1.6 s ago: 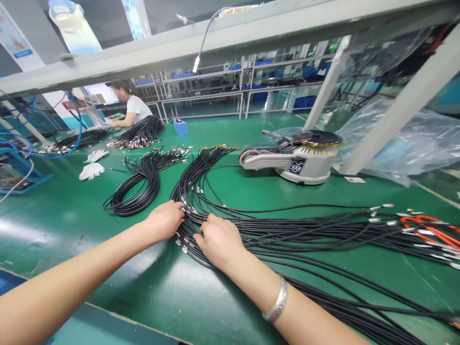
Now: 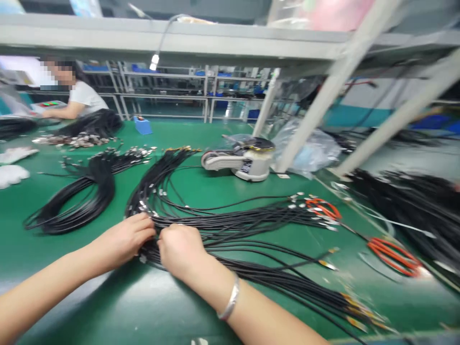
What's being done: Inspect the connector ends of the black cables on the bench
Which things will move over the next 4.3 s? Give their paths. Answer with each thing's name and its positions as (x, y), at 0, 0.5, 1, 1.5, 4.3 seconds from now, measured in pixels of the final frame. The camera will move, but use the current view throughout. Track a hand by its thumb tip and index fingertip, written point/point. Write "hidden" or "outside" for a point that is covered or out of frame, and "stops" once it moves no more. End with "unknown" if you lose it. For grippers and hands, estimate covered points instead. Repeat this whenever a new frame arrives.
left hand: (150, 233)/(156, 240) (134, 221)/(147, 224) (143, 235)/(156, 236) (142, 237)/(152, 237) (209, 295)/(226, 295)
right hand: (165, 242)/(166, 244) (169, 257)/(170, 248) (170, 266)/(172, 264) (171, 255)/(173, 255) outside

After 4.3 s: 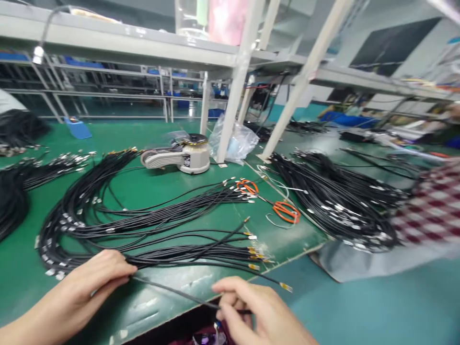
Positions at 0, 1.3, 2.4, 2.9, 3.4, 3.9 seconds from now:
black cable with yellow-taped connector: (134, 277) (97, 286) (188, 302) (197, 304) (165, 286) (125, 222)
left hand: (125, 283)/(141, 277) (164, 296)/(167, 301) outside outside outside/(361, 338) outside/(40, 294)
right hand: (222, 304)/(208, 306) (227, 308)/(215, 311) outside outside unknown

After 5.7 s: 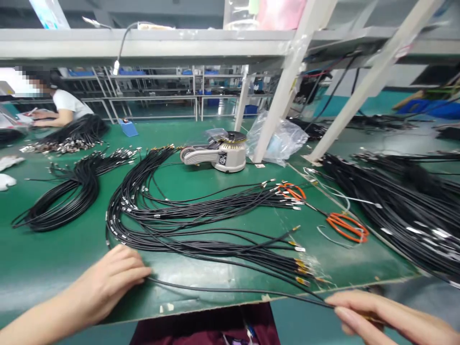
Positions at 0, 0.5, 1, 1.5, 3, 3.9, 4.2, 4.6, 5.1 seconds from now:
black cable with yellow-taped connector: (152, 280) (179, 273) (161, 278) (191, 295) (205, 318) (170, 221) (166, 212) hidden hidden
left hand: (137, 276)/(156, 272) (249, 313)/(254, 298) (219, 301)/(228, 298) outside outside (156, 309)/(175, 291) (102, 245)/(112, 233) (113, 238)/(125, 233) (108, 233)/(121, 234)

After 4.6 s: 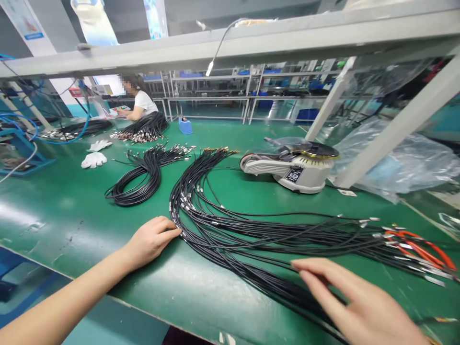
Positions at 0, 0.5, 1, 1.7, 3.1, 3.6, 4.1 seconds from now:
black cable with yellow-taped connector: hidden hidden (189, 257) (180, 253) (169, 263) (186, 289) outside
left hand: (173, 234)/(183, 232) (171, 229)/(180, 233) (177, 244)/(187, 240) (169, 248)/(175, 254) (192, 286)/(200, 290) (245, 336)/(244, 341) outside
right hand: (304, 276)/(294, 265) (206, 252)/(202, 257) (208, 266)/(202, 265) (264, 311)/(250, 306) (218, 303)/(212, 305) unknown

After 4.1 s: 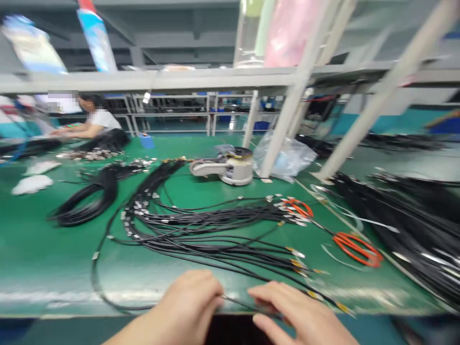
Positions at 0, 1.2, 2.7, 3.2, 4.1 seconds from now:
black cable with yellow-taped connector: (119, 307) (172, 310) (142, 287) (172, 207) (147, 227)
left hand: (218, 295)/(218, 304) (290, 324)/(296, 338) (220, 306)/(233, 292) (169, 216)/(170, 215) (124, 246)/(140, 238)
right hand: (271, 307)/(261, 297) (313, 329)/(312, 341) (332, 292)/(330, 299) (282, 179)/(279, 184) (171, 233)/(170, 239)

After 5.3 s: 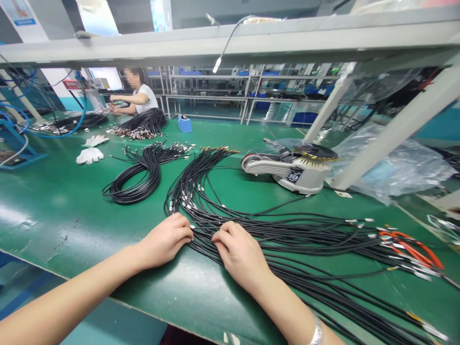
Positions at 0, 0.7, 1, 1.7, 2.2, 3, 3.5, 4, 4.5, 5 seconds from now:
black cable with yellow-taped connector: hidden (203, 247) (213, 261) (270, 302) (310, 340) outside outside outside outside outside
left hand: (191, 236)/(193, 241) (187, 229)/(192, 231) (206, 254)/(211, 257) outside outside outside unknown
right hand: (219, 239)/(213, 240) (286, 298)/(271, 287) (327, 329)/(307, 311) unknown

